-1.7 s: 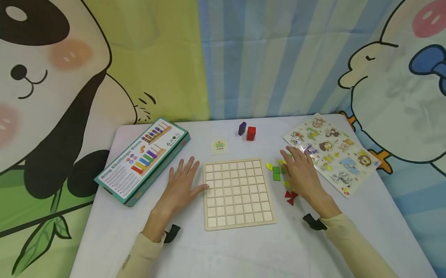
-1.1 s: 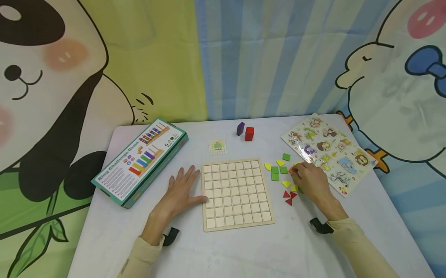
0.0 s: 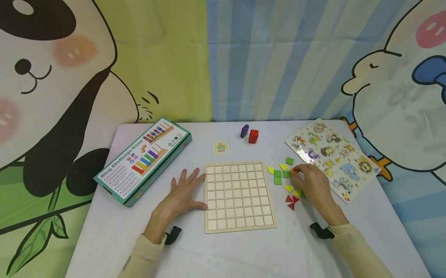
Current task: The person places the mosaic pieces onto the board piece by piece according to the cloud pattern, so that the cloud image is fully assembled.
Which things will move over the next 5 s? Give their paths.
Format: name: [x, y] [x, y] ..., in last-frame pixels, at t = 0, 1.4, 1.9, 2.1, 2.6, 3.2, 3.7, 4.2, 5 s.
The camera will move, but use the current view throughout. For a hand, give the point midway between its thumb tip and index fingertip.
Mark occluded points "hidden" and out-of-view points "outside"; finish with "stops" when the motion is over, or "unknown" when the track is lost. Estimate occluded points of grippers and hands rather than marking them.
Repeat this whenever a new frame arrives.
yellow quarter-circle tile: [284, 167] [284, 167] [284, 167] [284, 167] [284, 167] [284, 167] [282, 167] [282, 167] [249, 172]
right hand: [292, 174] [233, 180] [234, 180] [234, 181] [244, 178] [282, 164] [282, 168] [280, 169] [247, 174]

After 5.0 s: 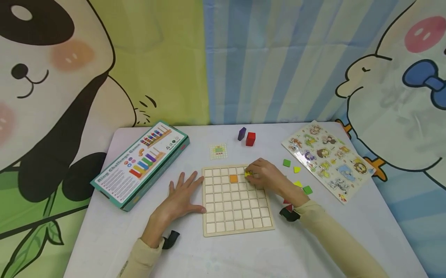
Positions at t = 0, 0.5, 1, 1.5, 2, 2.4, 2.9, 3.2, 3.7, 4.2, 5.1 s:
yellow quarter-circle tile: [297, 169] [297, 169] [297, 169] [297, 169] [297, 169] [297, 169] [297, 170] [297, 170] [287, 167] [254, 180] [249, 184]
right hand: [245, 176] [240, 179] [239, 181] [242, 181] [273, 169] [294, 171] [295, 171] [295, 172] [284, 169] [252, 181] [247, 186]

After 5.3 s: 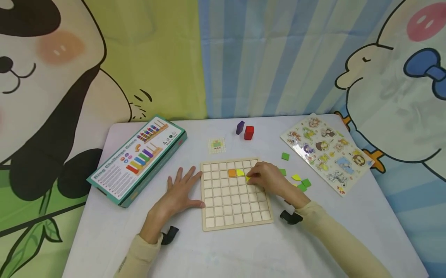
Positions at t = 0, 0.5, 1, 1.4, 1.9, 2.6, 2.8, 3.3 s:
right hand: [246, 181] [247, 181] [248, 181] [272, 173] [296, 179] [292, 178] [291, 177] [289, 176]

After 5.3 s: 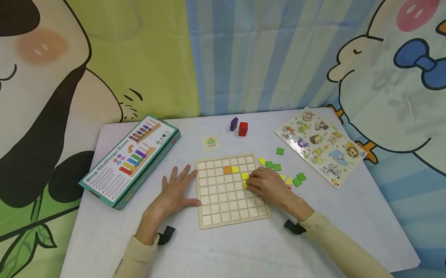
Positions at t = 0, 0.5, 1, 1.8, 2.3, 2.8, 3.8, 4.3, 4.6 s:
green square tile: [277, 167] [277, 167] [277, 167] [271, 165] [240, 175] [238, 177] stops
right hand: [245, 187] [268, 167] [278, 168] [272, 168] [240, 176] [238, 178] [246, 170] [275, 155] [281, 154]

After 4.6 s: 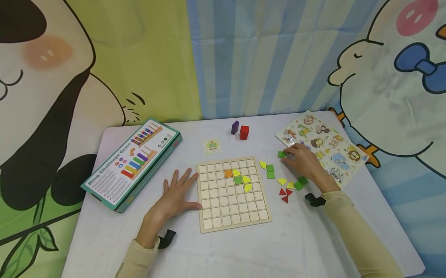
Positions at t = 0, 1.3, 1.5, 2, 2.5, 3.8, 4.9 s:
green square tile: [282, 154] [253, 168] [245, 179] [241, 188] stops
right hand: [282, 157] [254, 171] [246, 181] [241, 191] [240, 191] [242, 188] [271, 168]

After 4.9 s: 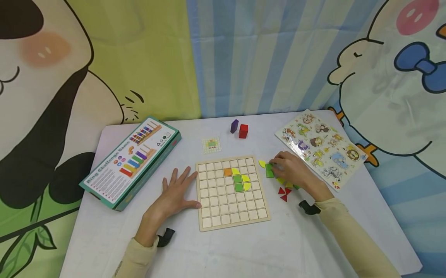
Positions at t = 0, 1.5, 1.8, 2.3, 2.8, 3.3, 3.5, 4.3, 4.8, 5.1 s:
green square tile: [269, 167] [239, 171] [231, 178] stops
right hand: [270, 167] [240, 174] [231, 180] [229, 182] [228, 182] [233, 178] [241, 173] [269, 176] stops

